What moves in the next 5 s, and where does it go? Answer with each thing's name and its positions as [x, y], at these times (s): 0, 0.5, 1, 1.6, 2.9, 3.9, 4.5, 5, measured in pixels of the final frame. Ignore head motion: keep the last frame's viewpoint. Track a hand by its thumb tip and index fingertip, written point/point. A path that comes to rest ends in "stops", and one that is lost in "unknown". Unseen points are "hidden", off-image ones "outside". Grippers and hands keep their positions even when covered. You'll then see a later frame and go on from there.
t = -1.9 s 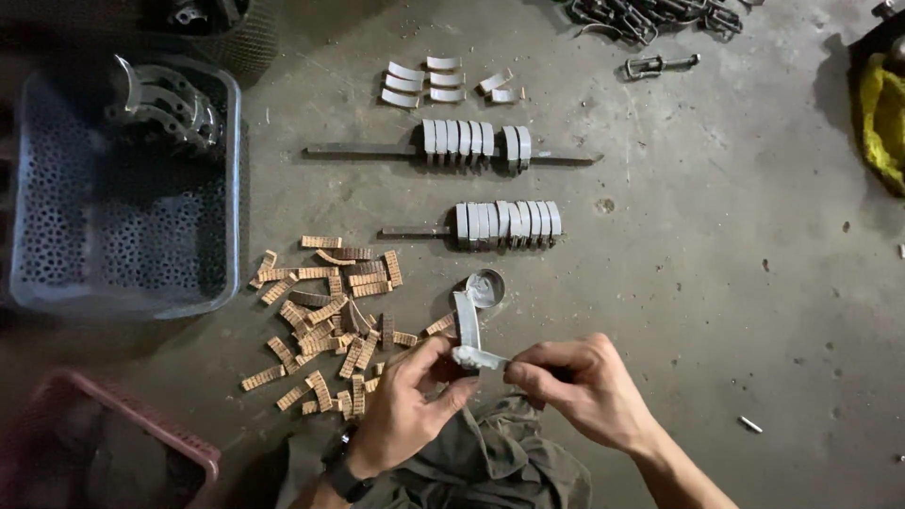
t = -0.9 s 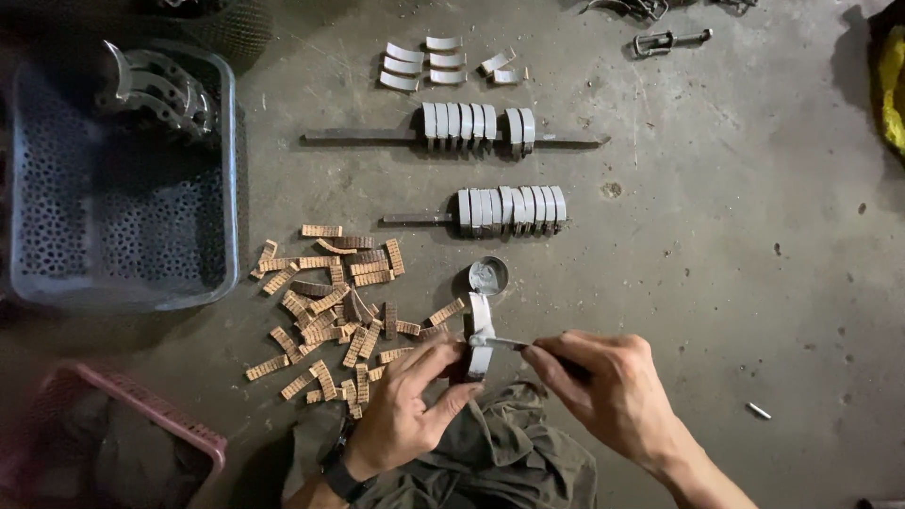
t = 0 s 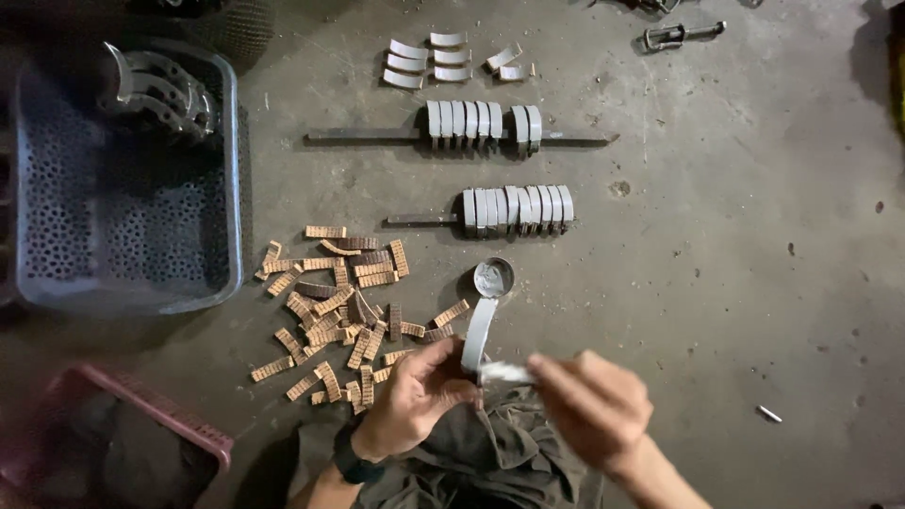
metal spatula with dark handle: [532, 376] [536, 280] [527, 272] [504, 277] [525, 359] [526, 362] [528, 358] [541, 352]
curved metal brake shoe: [478, 335] [441, 224] [458, 210] stops
curved metal brake shoe: hidden hidden hidden [101, 70] [460, 331] [464, 340] [482, 359] [494, 376]
left hand: [471, 392]/[484, 357] [442, 250]/[443, 247] [433, 238]/[429, 236] [112, 117]/[102, 105] [469, 379]/[462, 352] [468, 390]/[459, 368] [475, 405]/[460, 379] [477, 418]/[470, 390]
right hand: [538, 369]/[538, 352] [542, 291]/[539, 277] [532, 286]/[531, 276] [508, 290]/[510, 274] [533, 370]/[531, 365] [535, 369]/[529, 367] [536, 366]/[528, 362] [548, 355]/[547, 377]

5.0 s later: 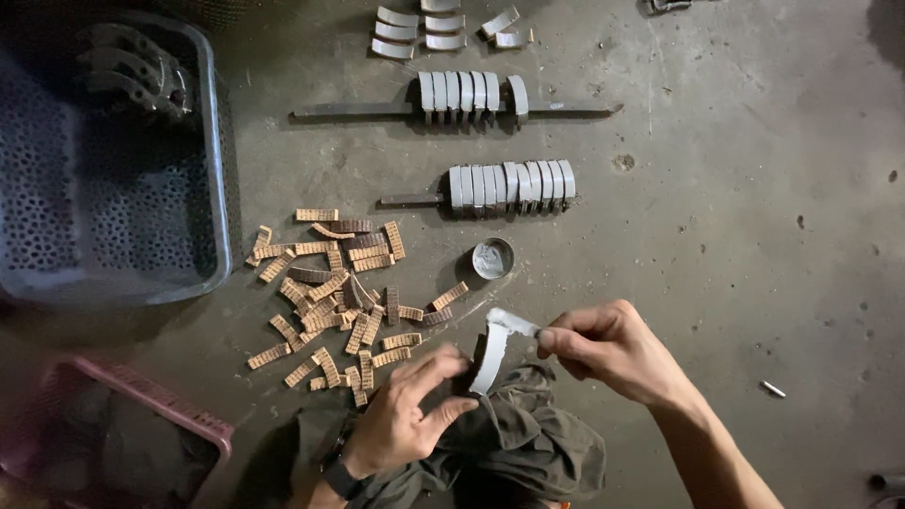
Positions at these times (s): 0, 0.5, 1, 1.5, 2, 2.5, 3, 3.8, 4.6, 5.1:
metal spatula with dark handle: [540, 332] [539, 271] [512, 276] [503, 279] [521, 293] [514, 341] [529, 350] [540, 332] [537, 299] [534, 289]
curved metal brake shoe: [489, 358] [439, 244] [444, 187] stops
curved metal brake shoe: hidden hidden hidden [111, 65] [305, 252] [473, 304] [469, 306] [492, 342] [475, 321] [430, 195]
left hand: [474, 399]/[467, 371] [436, 276]/[440, 274] [438, 217]/[437, 209] [163, 78]/[129, 66] [319, 300]/[328, 291] [476, 360]/[467, 335] [476, 361]/[466, 329] [480, 386]/[473, 355] [476, 373]/[479, 350] [430, 220]/[421, 205]
right hand: [546, 336]/[546, 358] [544, 283]/[543, 267] [518, 289]/[516, 280] [511, 291]/[506, 278] [521, 306]/[528, 279] [520, 347]/[514, 353] [535, 358]/[534, 348] [543, 334]/[546, 345] [540, 313]/[543, 293] [541, 303]/[534, 290]

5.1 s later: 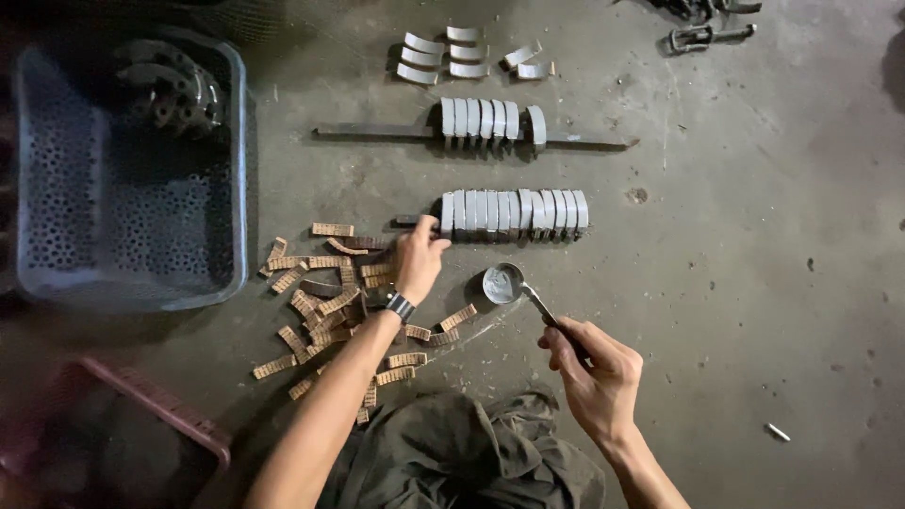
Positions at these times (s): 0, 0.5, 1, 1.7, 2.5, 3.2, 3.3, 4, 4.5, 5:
metal spatula with dark handle: [550, 318] [530, 306] [541, 300] [530, 370] [551, 379] [567, 364] [568, 362] [554, 302] [553, 306] [530, 297]
curved metal brake shoe: hidden [180, 106] [164, 84] [499, 339] [508, 349] [517, 383] [519, 384] [435, 251] [435, 213] [445, 210]
left hand: [445, 239]/[437, 223] [219, 115]/[206, 119] [164, 119]/[175, 123] [506, 392]/[492, 362] [508, 404]/[494, 373] [497, 424]/[494, 391] [496, 426]/[493, 392] [442, 280]/[444, 272] [428, 254]/[426, 242] [501, 311]/[511, 254]
right hand: [556, 333]/[550, 319] [535, 321]/[540, 303] [540, 312]/[549, 291] [541, 377]/[533, 386] [561, 392]/[560, 381] [577, 368]/[576, 383] [575, 368]/[577, 385] [557, 317]/[555, 298] [552, 316]/[555, 291] [545, 300]/[550, 311]

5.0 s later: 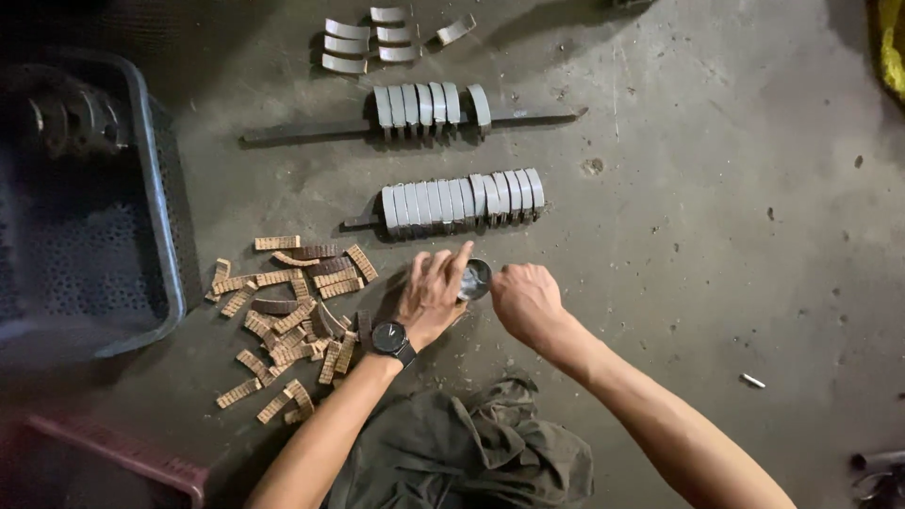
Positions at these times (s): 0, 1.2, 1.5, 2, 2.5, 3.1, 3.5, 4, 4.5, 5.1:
metal spatula with dark handle: [489, 284] [491, 295] [493, 300] [512, 359] [505, 347] [505, 377] [509, 361] [539, 348] [502, 297] [482, 292]
curved metal brake shoe: hidden [56, 68] [155, 197] [446, 333] [440, 336] [457, 356] [465, 374] [453, 360] [372, 233] [377, 209]
left hand: [464, 301]/[464, 243] [84, 64]/[61, 72] [171, 243]/[177, 231] [455, 384]/[448, 358] [450, 389]/[436, 360] [458, 411]/[436, 380] [457, 422]/[449, 393] [453, 417]/[452, 384] [379, 262]/[377, 251] [327, 239]/[320, 236]
right hand: [504, 285]/[510, 296] [495, 305]/[503, 290] [495, 310]/[503, 291] [524, 365]/[515, 368] [517, 356]/[512, 352] [511, 390]/[511, 379] [522, 369]/[512, 362] [540, 362]/[533, 351] [510, 308]/[505, 290] [492, 308]/[486, 295]

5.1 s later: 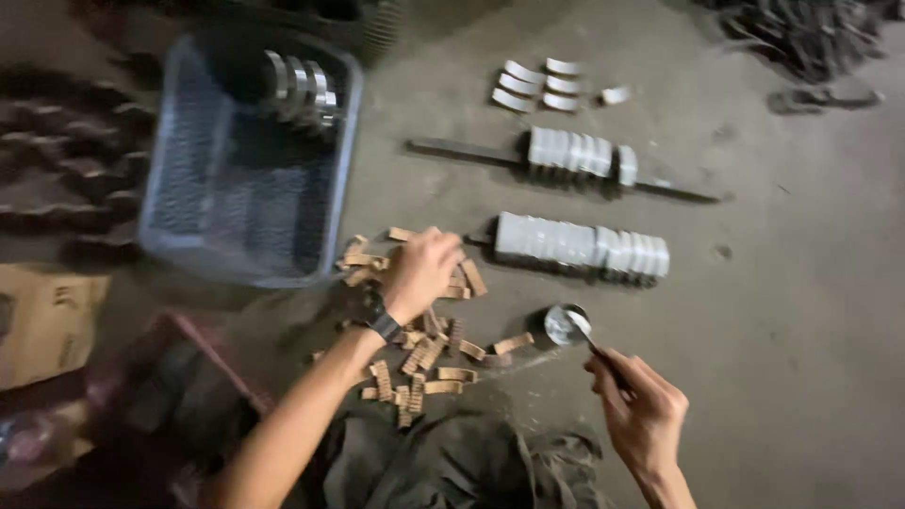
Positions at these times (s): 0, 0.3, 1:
metal spatula with dark handle: [593, 345] [582, 355] [630, 376]
curved metal brake shoe: [276, 81] [277, 85] [506, 315]
left hand: [454, 251]/[448, 246] [318, 125]/[305, 106] [488, 359]/[496, 346]
right hand: [599, 364]/[596, 349] [583, 368]/[588, 351] [640, 392]/[640, 376]

